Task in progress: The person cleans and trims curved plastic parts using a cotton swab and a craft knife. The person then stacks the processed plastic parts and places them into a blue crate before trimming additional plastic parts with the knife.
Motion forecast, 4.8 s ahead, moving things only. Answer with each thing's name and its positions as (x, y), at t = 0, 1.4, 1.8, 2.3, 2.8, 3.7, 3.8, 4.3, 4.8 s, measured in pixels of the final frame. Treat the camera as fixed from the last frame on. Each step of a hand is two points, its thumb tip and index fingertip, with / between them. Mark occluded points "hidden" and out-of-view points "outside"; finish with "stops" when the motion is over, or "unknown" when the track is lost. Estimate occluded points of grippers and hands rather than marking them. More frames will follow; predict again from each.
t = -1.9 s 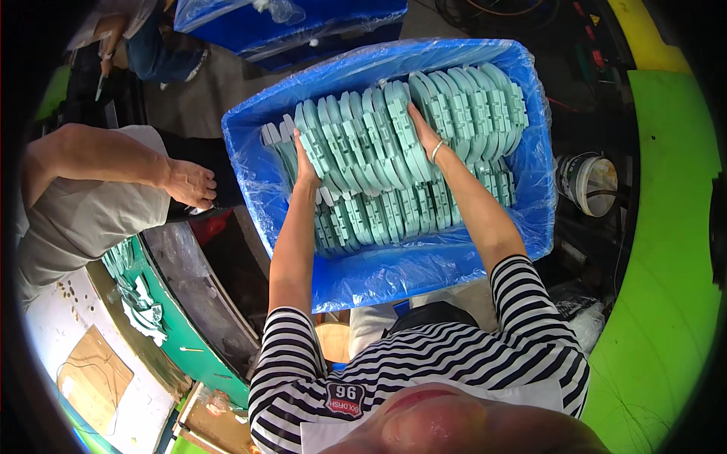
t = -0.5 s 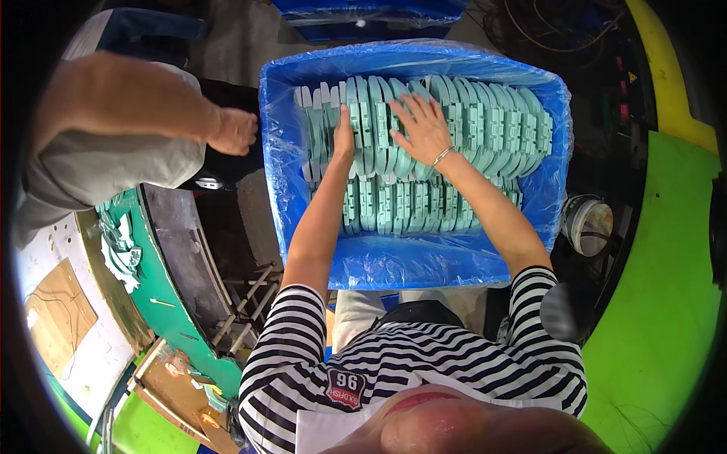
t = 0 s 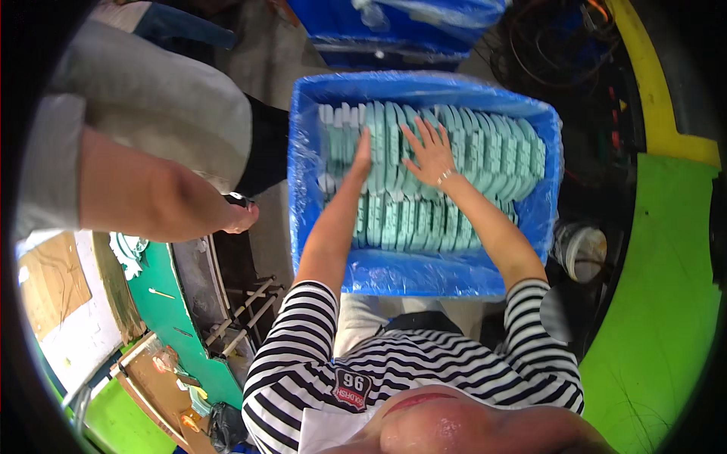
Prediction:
stack of mint-green curved plastic parts: (400, 148) (405, 165) (405, 165) (405, 165) (405, 165) hidden hidden hidden hidden
left hand: (370, 130)/(377, 132) (354, 317)/(365, 286) unknown
right hand: (411, 159)/(410, 129) (410, 270)/(411, 255) (347, 299)/(365, 291) (317, 325)/(329, 303) (295, 322)/(309, 300) (267, 286)/(279, 276) (260, 282)/(271, 272) (251, 287)/(265, 270) (259, 283)/(273, 263)

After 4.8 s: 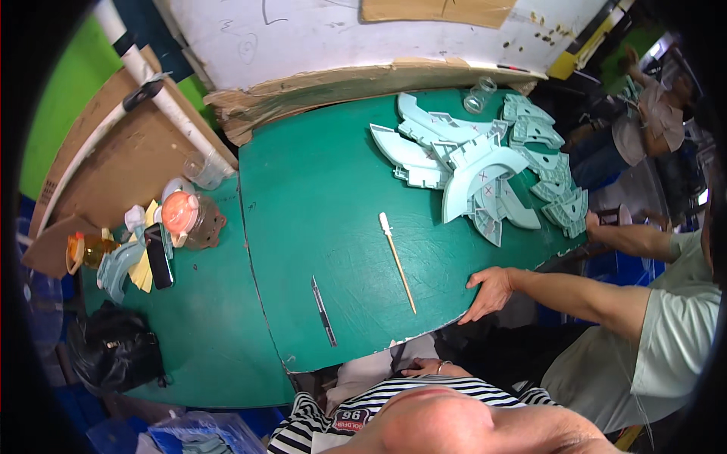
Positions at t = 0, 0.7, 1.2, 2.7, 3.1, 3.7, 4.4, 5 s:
craft knife: (324, 311) (324, 311) (324, 311) (324, 311) (324, 311) (324, 311) (324, 311) (324, 274)
left hand: (335, 363)/(330, 357) (313, 356)/(310, 349) (314, 383)/(314, 375) (282, 357)/(290, 354) (364, 367)/(388, 339) (536, 355)/(546, 330) (473, 337)/(474, 301) (360, 227)/(357, 218)
right hand: (400, 373)/(413, 368) (365, 374)/(377, 366) (363, 382)/(372, 367) outside outside outside (353, 386)/(368, 395) (337, 282)/(341, 274)

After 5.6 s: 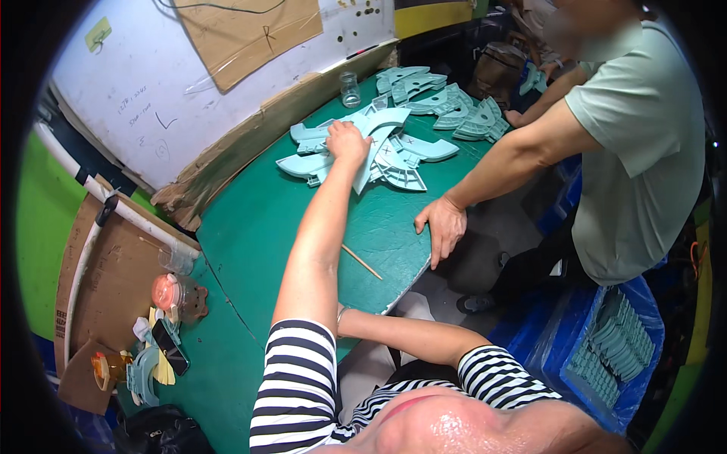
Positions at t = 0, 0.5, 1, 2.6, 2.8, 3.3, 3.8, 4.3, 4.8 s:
craft knife: (304, 291) (312, 283) (266, 364) hidden (359, 391) (347, 333) (366, 344) (363, 384) (346, 415)
mint-green curved plastic part: (376, 136) (256, 241) (253, 408) (311, 377) (306, 379) (290, 381) (284, 386) (278, 389) (295, 390)
left hand: (372, 140)/(343, 124) (257, 228)/(210, 197) (245, 390)/(206, 387) (287, 363)/(297, 354) (279, 365)/(292, 355) (261, 371)/(274, 357) (248, 377)/(260, 363) (253, 384)/(266, 367) (264, 387)/(278, 373)
right hand: (292, 319)/(293, 313) (315, 296)/(320, 290) (267, 370)/(280, 375) (346, 376)/(365, 374) (351, 365)/(363, 379) (348, 337)/(351, 341) (376, 349)/(377, 357) (371, 379)/(353, 361) (367, 410)/(348, 393)

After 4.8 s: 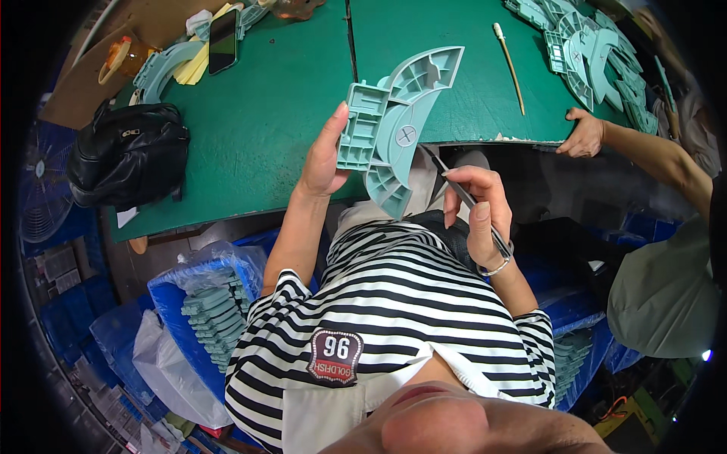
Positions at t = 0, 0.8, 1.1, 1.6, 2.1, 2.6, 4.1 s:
craft knife: (461, 192) (482, 138) (454, 132) (480, 136) (500, 185) (490, 169) hidden
mint-green curved plastic part: (393, 128) (250, 114) (185, 150) stops
mint-green curved plastic part: (573, 64) (573, 64) (573, 64) (573, 64) (569, 56) (458, 11) (443, 141)
left hand: (339, 108)/(373, 103) (230, 110)/(233, 106) (172, 140)/(157, 136) (277, 35)/(268, 26) (552, 47)/(542, 44) outside (395, 88)/(422, 96)
right hand: (483, 205)/(455, 175) (480, 163)/(477, 146) (459, 155)/(462, 122) (479, 152)/(472, 142) (499, 194)/(489, 192) (489, 183)/(482, 173) (466, 164)/(471, 178)

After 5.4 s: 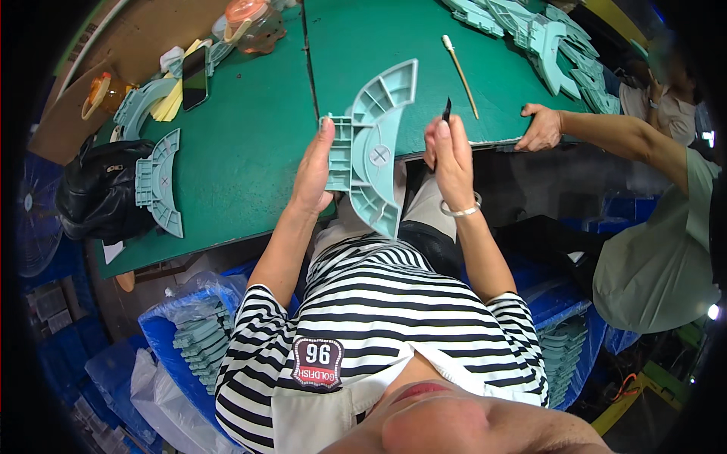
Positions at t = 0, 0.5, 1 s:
craft knife: (446, 113) (387, 164) (387, 162)
mint-green curved plastic part: (370, 153) (371, 129) (374, 130)
right hand: (436, 126)/(428, 136) (390, 177)/(391, 194) (391, 174)/(390, 194)

